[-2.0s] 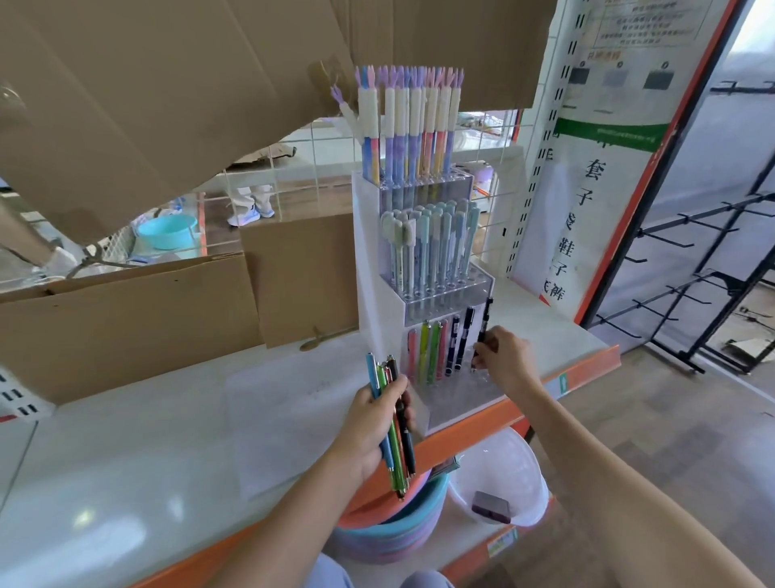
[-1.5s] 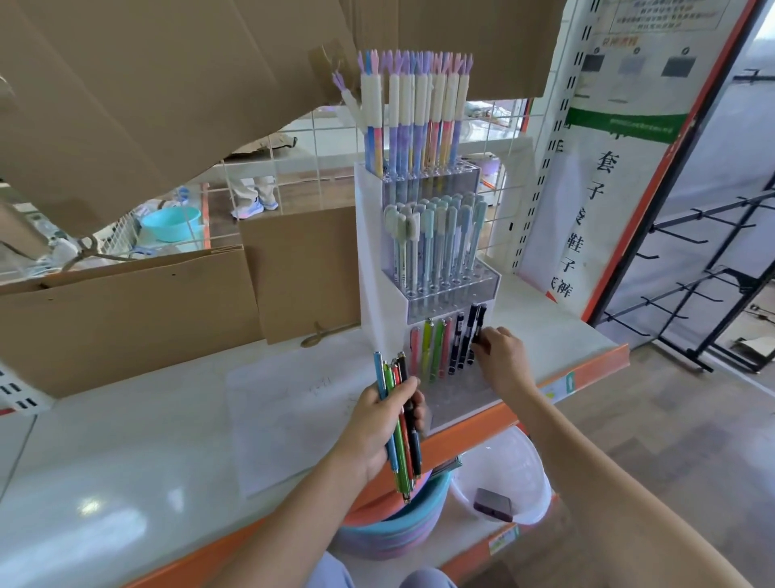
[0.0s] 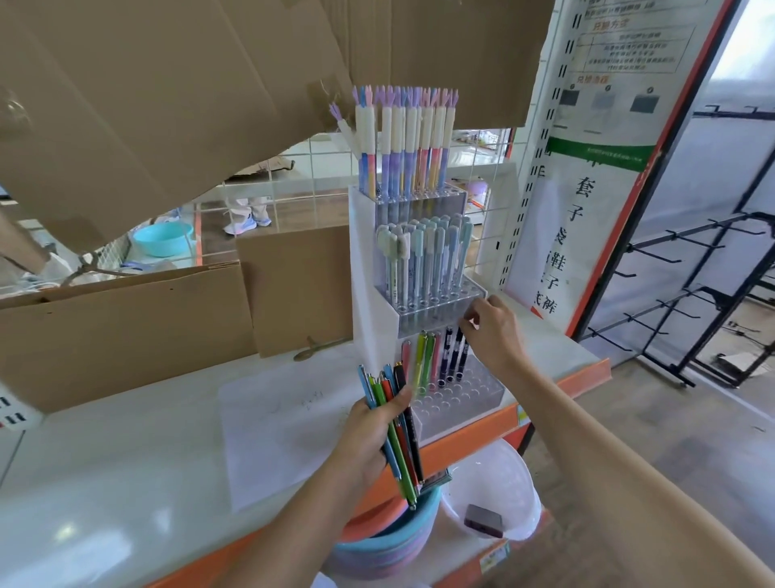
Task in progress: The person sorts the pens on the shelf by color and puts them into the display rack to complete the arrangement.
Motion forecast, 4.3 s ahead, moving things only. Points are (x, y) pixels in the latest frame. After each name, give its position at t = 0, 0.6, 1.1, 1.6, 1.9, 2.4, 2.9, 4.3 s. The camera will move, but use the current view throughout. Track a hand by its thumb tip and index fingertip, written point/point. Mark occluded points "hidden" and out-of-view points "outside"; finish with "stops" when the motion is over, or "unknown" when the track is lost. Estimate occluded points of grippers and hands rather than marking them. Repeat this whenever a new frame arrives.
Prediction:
bunch of assorted pens with blue, green and black barrels: (394, 430) (391, 435) (391, 435) (403, 442) (388, 436) (382, 437) (376, 449) (362, 450)
black pen with gold tip: (411, 433) (406, 438) (406, 437) (430, 441) (496, 338) (477, 344) (475, 339) (467, 343)
left hand: (415, 390)/(412, 396) (410, 391)/(408, 396) (411, 392)/(408, 397) (423, 395)/(425, 406) (407, 384)/(407, 406) (403, 385)/(395, 405) (398, 392)/(389, 414) (366, 410)/(369, 412)
right hand: (465, 318)/(468, 318) (464, 329)/(461, 333) (465, 320)/(465, 323) (423, 441)/(439, 446) (486, 351)/(488, 351) (470, 356)/(477, 360) (476, 356)/(479, 348) (426, 374)/(424, 378)

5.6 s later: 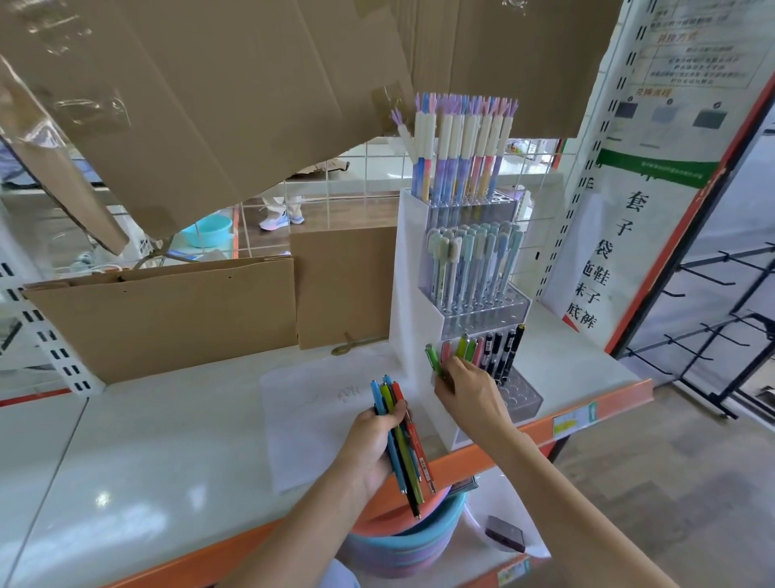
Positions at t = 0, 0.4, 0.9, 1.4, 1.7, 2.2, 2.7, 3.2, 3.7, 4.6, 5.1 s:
green pen: (436, 364) (458, 361) (457, 362) (453, 370) stops
red pen with white markings: (414, 436) (416, 442) (416, 445) (429, 431) (496, 375) (464, 368) (468, 373) (465, 375) stops
yellow-green pen: (403, 443) (406, 448) (404, 449) (416, 435) (415, 440) (405, 441) (414, 450) (414, 447) (467, 409) (475, 365) (476, 361)
left hand: (407, 403)/(410, 411) (411, 410)/(413, 418) (409, 410)/(411, 417) (426, 404)/(425, 410) (407, 397)/(417, 414) (409, 400)/(420, 413) (417, 405)/(424, 417) (413, 403)/(418, 415) (423, 400)/(434, 419) (401, 402)/(414, 419) (404, 404)/(405, 415)
right hand: (437, 371)/(444, 376) (454, 383)/(463, 393) (451, 380)/(457, 392) (418, 438)/(434, 452) (480, 382)/(482, 396) (460, 382)/(467, 385) (462, 383)/(470, 385) (464, 386)/(473, 380) (463, 417)/(470, 430) (474, 383)/(483, 396) (475, 376)/(481, 389)

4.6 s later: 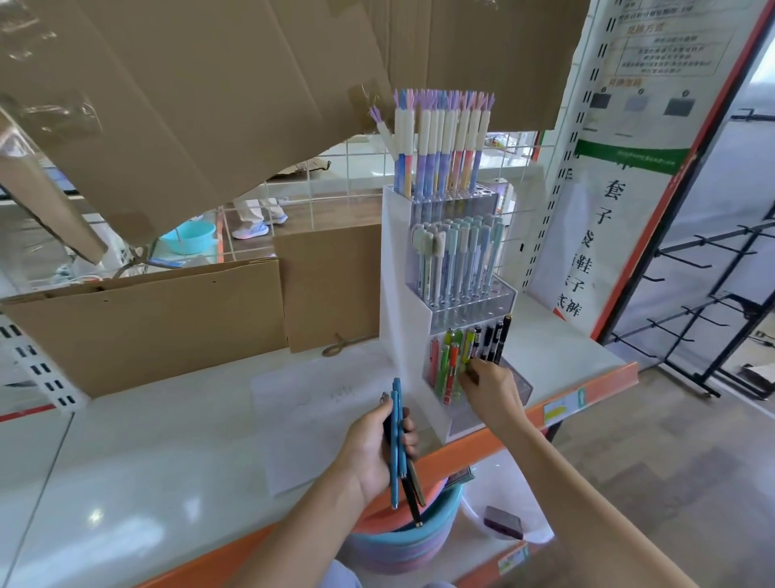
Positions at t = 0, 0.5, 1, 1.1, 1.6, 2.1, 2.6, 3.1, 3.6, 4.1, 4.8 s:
bunch of assorted pens with blue, green and black barrels: (401, 451) (396, 449) (393, 448) (394, 449) (404, 451) (416, 433) (404, 455) (397, 456) (413, 446) (402, 452) (403, 457)
blue pen: (395, 445) (391, 449) (388, 452) (389, 452) (402, 457) (427, 440) (486, 350) (475, 357) stops
blue pen: hidden hidden hidden hidden hidden (401, 385) (409, 405) (402, 413) (417, 412) (503, 352) (485, 353)
silver metal pen: hidden hidden hidden hidden hidden hidden (411, 473) (403, 472) (406, 468) (408, 464) (409, 457)
left hand: (394, 398)/(407, 414) (396, 400)/(398, 411) (397, 401)/(398, 412) (398, 401)/(398, 411) (408, 408)/(416, 410) (425, 399)/(429, 397) (410, 400)/(422, 411) (405, 407)/(415, 414) (421, 407)/(434, 410) (413, 398)/(426, 411) (403, 401)/(418, 419)
right hand: (465, 375)/(474, 388) (465, 369)/(472, 381) (463, 366)/(471, 367) (465, 366)/(473, 367) (469, 373)/(469, 375) (420, 451)/(441, 458) (486, 361)/(485, 368) (475, 377)/(483, 387) (461, 397)/(462, 402) (491, 366)/(491, 373) (483, 365)/(487, 365)

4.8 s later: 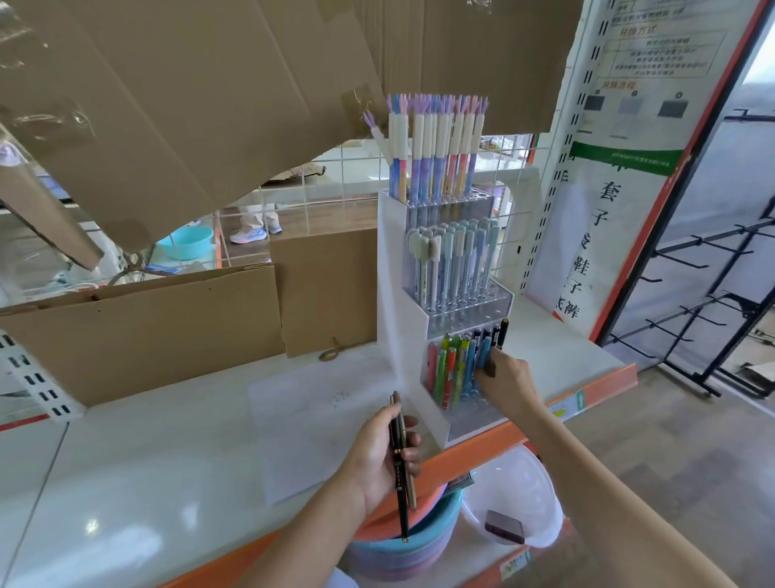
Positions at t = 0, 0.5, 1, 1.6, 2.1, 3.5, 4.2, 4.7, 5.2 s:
bunch of assorted pens with blue, green and black barrels: (401, 463) (408, 459) (425, 465) (400, 453) (416, 446) (498, 347) hidden hidden hidden
silver metal pen: (407, 463) (410, 441) (461, 419) (492, 352) stops
left hand: (401, 407)/(415, 425) (412, 415)/(428, 419) (434, 411)/(454, 415) (409, 412)/(425, 419) (426, 411)/(444, 413) (449, 427)/(451, 423) (239, 507)/(242, 493) outside outside
right hand: (481, 369)/(485, 369) (487, 374)/(491, 371) (452, 432)/(466, 446) (490, 373)/(491, 372) (450, 419)/(448, 421) (505, 370)/(500, 365) (309, 496)/(306, 494) (129, 527)/(125, 523) (135, 525)/(137, 523)

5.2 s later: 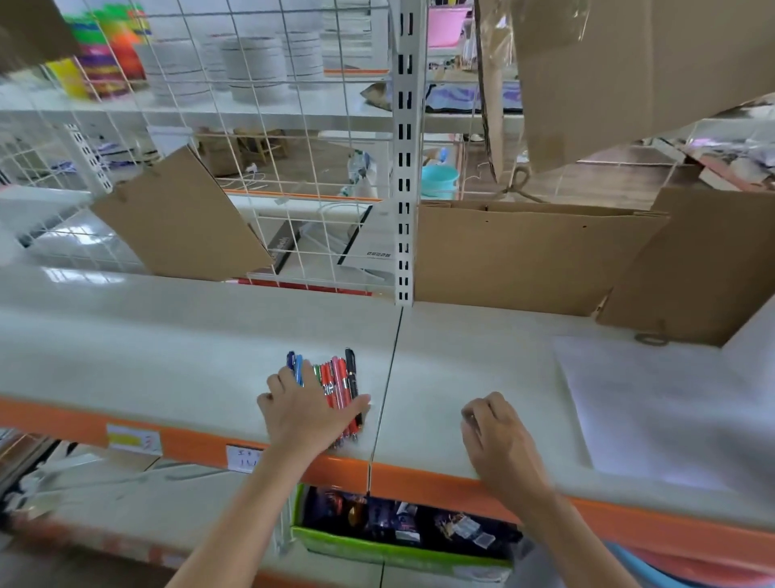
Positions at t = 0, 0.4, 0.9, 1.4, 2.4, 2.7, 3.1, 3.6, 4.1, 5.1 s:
bunch of red, blue, green and black pens: (327, 390) (323, 377) (410, 367) (772, 420) outside outside outside outside outside outside
left hand: (364, 388)/(303, 358) (324, 389)/(301, 382) (421, 351)/(412, 359) (743, 390)/(741, 399) outside outside outside outside outside outside
right hand: (466, 417)/(463, 416) (470, 413)/(467, 415) (513, 412)/(504, 410) (708, 491)/(738, 493) outside outside outside outside outside outside

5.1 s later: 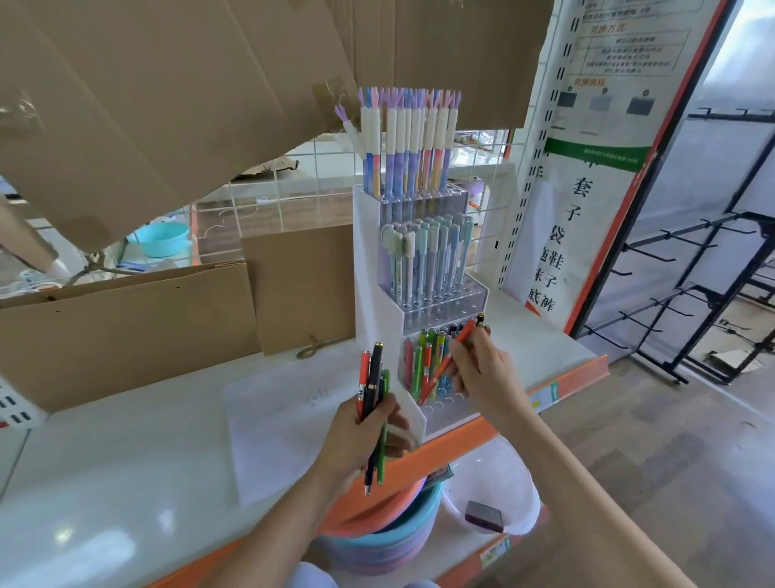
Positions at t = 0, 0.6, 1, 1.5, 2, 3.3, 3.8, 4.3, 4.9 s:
bunch of red, blue, green and black pens: (373, 415) (369, 416) (392, 418) (363, 416) (372, 417) (375, 415) (399, 415) (381, 407) (389, 406)
orange-red pen: (447, 360) (427, 378) hidden hidden hidden hidden hidden hidden hidden
dark green pen: (383, 427) (379, 421) (410, 425) (452, 354) (435, 372) stops
black pen with silver clip: hidden hidden hidden hidden (381, 428) (448, 373) stops
bright red pen: (362, 386) (358, 386) (387, 388) (358, 384) (368, 385) (384, 385) (418, 383) (485, 351) (455, 367)
left hand: (394, 395)/(403, 414) (390, 400)/(388, 402) (420, 414)/(424, 429) (386, 392)/(381, 411) (390, 400)/(397, 408) (390, 394)/(396, 409) (425, 403)/(414, 418) (396, 388)/(400, 410) (404, 403)/(408, 411)
right hand: (450, 342)/(456, 358) (422, 381)/(431, 386) (410, 400)/(418, 425) (449, 346)/(460, 359) (435, 371)/(442, 381) (448, 369)/(454, 375) (431, 385)/(447, 422) (484, 337)/(489, 349) (460, 375)/(459, 374)

